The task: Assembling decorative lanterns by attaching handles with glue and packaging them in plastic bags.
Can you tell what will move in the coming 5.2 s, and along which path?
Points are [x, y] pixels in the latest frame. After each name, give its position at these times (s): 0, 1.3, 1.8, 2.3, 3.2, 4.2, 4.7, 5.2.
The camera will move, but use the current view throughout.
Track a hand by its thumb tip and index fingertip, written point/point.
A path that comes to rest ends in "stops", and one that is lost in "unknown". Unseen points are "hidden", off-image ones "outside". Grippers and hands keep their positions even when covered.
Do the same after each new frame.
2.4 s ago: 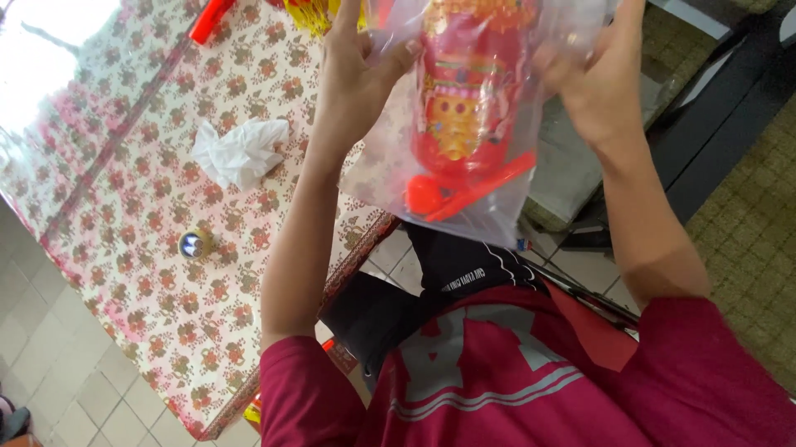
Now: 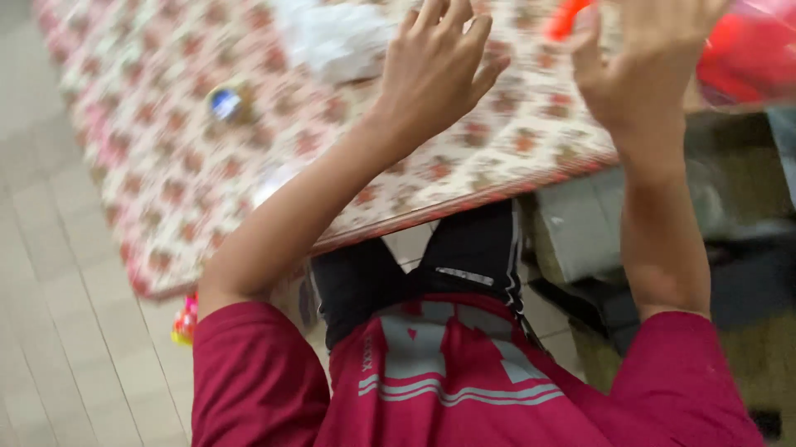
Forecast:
red lantern with pink roof: hidden hidden hidden hidden [345, 78] [246, 46] stops
orange tube lantern handle: [567, 19] [567, 19] hidden hidden [521, 76] [352, 102] [356, 111] [355, 109]
orange handle cap: hidden hidden hidden hidden [479, 56] [332, 109] hidden hidden
blue and white battery: [220, 104] hidden [236, 111] [228, 108] [233, 114] stops
small roll of tape: [230, 103] [230, 103] [243, 113] stops
left hand: [508, 59]/[480, 29] [285, 129]/[242, 69] [243, 111]/[232, 65] [270, 105]/[258, 73] [342, 89]/[302, 31] [344, 107]/[317, 72] [351, 118]/[341, 101] [350, 121]/[338, 105]
right hand: [594, 21]/[609, 25] [414, 8]/outside unknown

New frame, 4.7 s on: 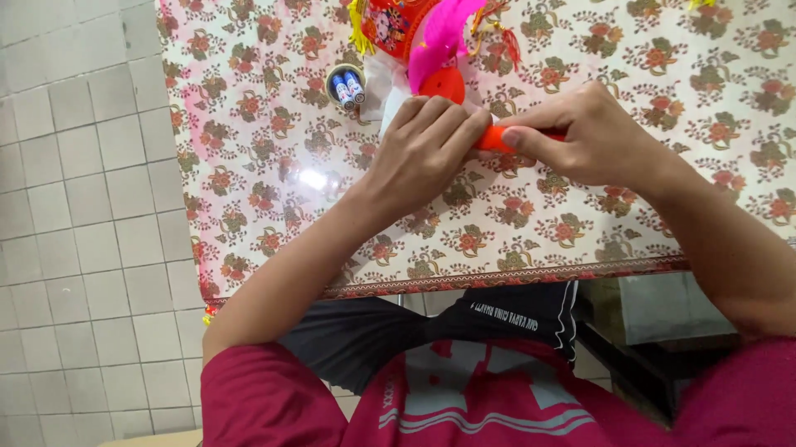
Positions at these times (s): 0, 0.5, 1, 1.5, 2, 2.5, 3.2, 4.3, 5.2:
orange tube lantern handle: [512, 138] [511, 138] [513, 127] [517, 129] [513, 129] [513, 126] [515, 121] [556, 80] [531, 114]
blue and white battery: [341, 88] [341, 88] [341, 88] [341, 88] [341, 88] [341, 88] [341, 88] [341, 88] [451, 99]
left hand: [488, 137]/[486, 115] [489, 142]/[478, 118] [484, 129]/[470, 109] [491, 128]/[474, 111] [488, 129]/[475, 109] [487, 132]/[475, 109] [482, 121]/[475, 101] [350, 96]/[347, 57] [432, 97]/[409, 110]
right hand: [502, 141]/[490, 133] [486, 156]/[499, 124] [499, 139]/[503, 115] [504, 132]/[495, 122] [503, 135]/[485, 107] [498, 148]/[488, 101] [500, 140]/[491, 91] [546, 87]/[576, 60] [507, 124]/[526, 91]

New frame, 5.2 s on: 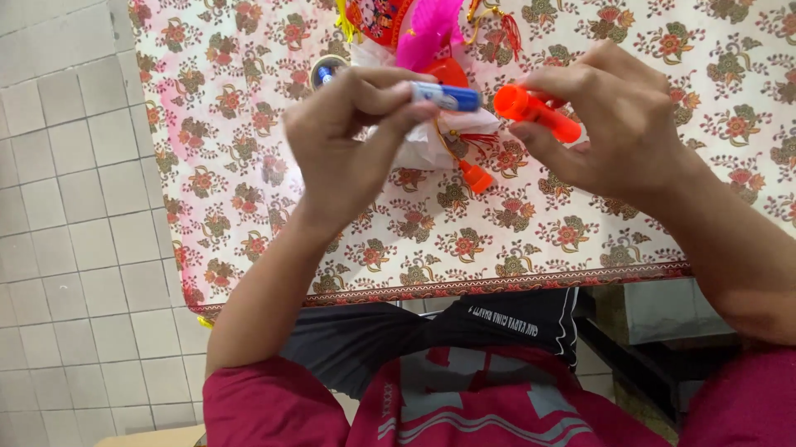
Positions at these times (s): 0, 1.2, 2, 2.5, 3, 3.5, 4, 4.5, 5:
orange tube lantern handle: [535, 112] [540, 101] [528, 112] [509, 128] [556, 87] [528, 113] [397, 75] [413, 130] [431, 155]
orange handle cap: [476, 178] [476, 178] [476, 178] [476, 178] [476, 178] [476, 178] [476, 178] [474, 129] [477, 140]
blue and white battery: [326, 75] [329, 85] [454, 102] [468, 129] [560, 71] [544, 101] [404, 44] [433, 121] [465, 148]
left hand: [424, 96]/[399, 111] [361, 94]/[345, 76] [446, 118]/[441, 79] [475, 147]/[454, 122] [441, 145]/[430, 120] [474, 175]/[468, 107] [406, 103]/[415, 82] [418, 140]/[423, 115] [446, 169]/[433, 152]
right hand: [509, 124]/[529, 87] [526, 109]/[537, 78] [500, 121]/[520, 98] [486, 146]/[500, 120] [558, 95]/[569, 67] [528, 124]/[555, 91] [470, 167]/[451, 176] [479, 143]/[476, 117] [472, 160]/[484, 134]

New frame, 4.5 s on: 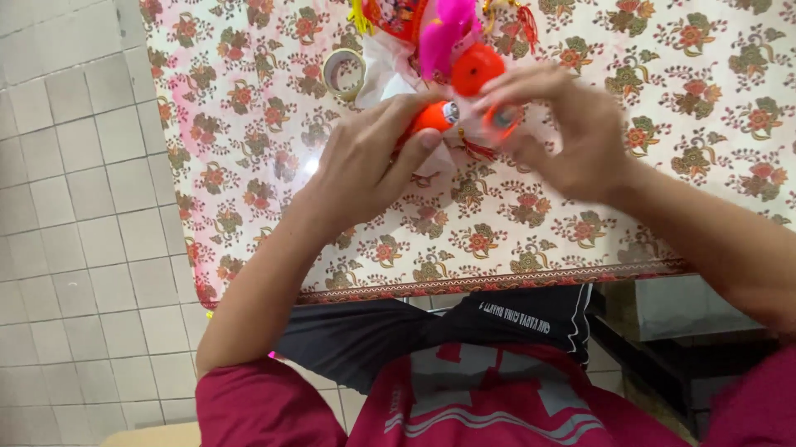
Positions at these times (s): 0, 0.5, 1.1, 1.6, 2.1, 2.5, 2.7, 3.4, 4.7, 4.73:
orange tube lantern handle: [429, 122] [447, 147] [458, 152] [467, 150] [453, 133] [455, 135] [452, 142] [459, 135] stops
orange handle cap: [501, 119] [502, 137] [491, 149] [508, 146] [519, 122] [530, 118] [523, 133] [535, 125] [526, 122] [525, 123]
blue and white battery: [450, 113] [483, 141] hidden hidden hidden hidden hidden hidden hidden hidden
left hand: [434, 133]/[439, 107] [462, 162]/[449, 145] [473, 170]/[463, 150] [478, 161]/[469, 143] [420, 118]/[402, 163] [435, 142]/[436, 130] [426, 126]/[423, 148] [444, 141]/[447, 127] [439, 133]/[438, 123] [443, 135]/[439, 123]
right hand: [496, 135]/[493, 108] [488, 152]/[502, 126] [482, 163]/[487, 139] [487, 159]/[495, 139] [505, 136]/[521, 124] [514, 134]/[527, 115] [514, 139]/[524, 136] [521, 143]/[531, 116] [508, 139]/[527, 121] [508, 139]/[528, 120]

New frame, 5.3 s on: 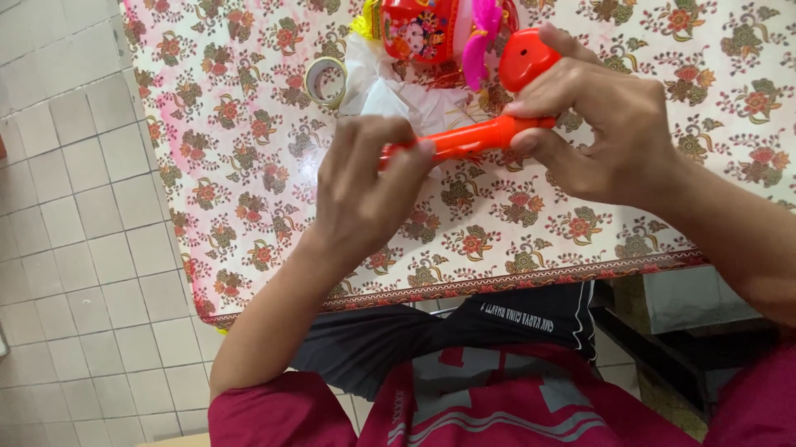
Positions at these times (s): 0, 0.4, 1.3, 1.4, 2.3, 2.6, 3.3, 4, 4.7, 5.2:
red lantern with pink roof: [430, 30] [430, 30] [516, 79] [532, 48] [518, 71] [516, 70] [515, 70] [515, 71] [557, 36] [593, 5]
orange tube lantern handle: [450, 143] [457, 147] [365, 88] [336, 62] [356, 75] [356, 74] [368, 93] [375, 97] [397, 113] [460, 150]
orange handle cap: [525, 124] [514, 133] [344, 23] [321, 10] [363, 24] [361, 23] [372, 49] [381, 55] [444, 93] [509, 138]
left hand: [435, 151]/[418, 150] [438, 143]/[436, 124] [371, 105]/[399, 103] [351, 94]/[370, 72] [354, 104]/[379, 115] [351, 101]/[378, 116] [345, 105]/[391, 134] [363, 106]/[387, 148] [415, 126]/[398, 105] [454, 156]/[449, 134]
right hand: [507, 141]/[517, 115] [496, 152]/[514, 132] [507, 150]/[502, 46] [523, 117]/[525, 70] [542, 75]/[523, 35] [533, 74]/[523, 28] [539, 81]/[518, 35] [537, 86]/[515, 32] unknown

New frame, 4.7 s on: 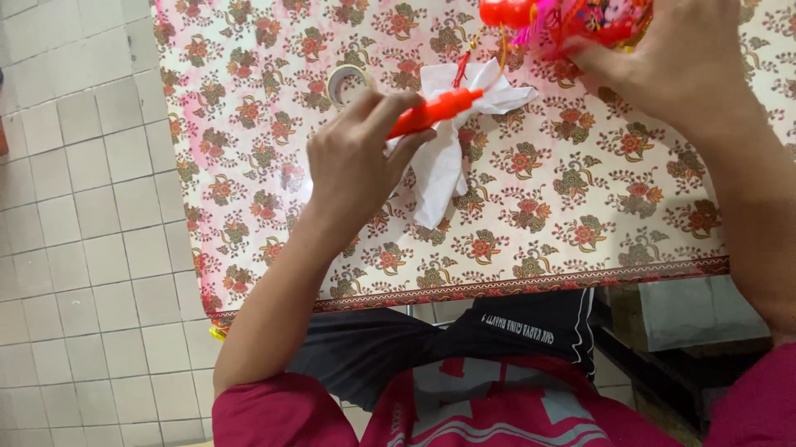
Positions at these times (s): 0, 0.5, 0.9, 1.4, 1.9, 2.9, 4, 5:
red lantern with pink roof: [572, 48] [608, 19] stops
orange tube lantern handle: [417, 117] [478, 152] [479, 154] [477, 170] [474, 148] [473, 151] [466, 155] [466, 167]
orange handle cap: [463, 99] [525, 142] [517, 148] [508, 167] [529, 141] [524, 143] [506, 152] [492, 162]
left hand: [433, 130]/[419, 109] [472, 158]/[470, 135] [477, 165]/[474, 137] [464, 179]/[474, 153] [468, 154]/[463, 134] [454, 158]/[451, 146] [478, 167]/[465, 139] [466, 155]/[478, 170]

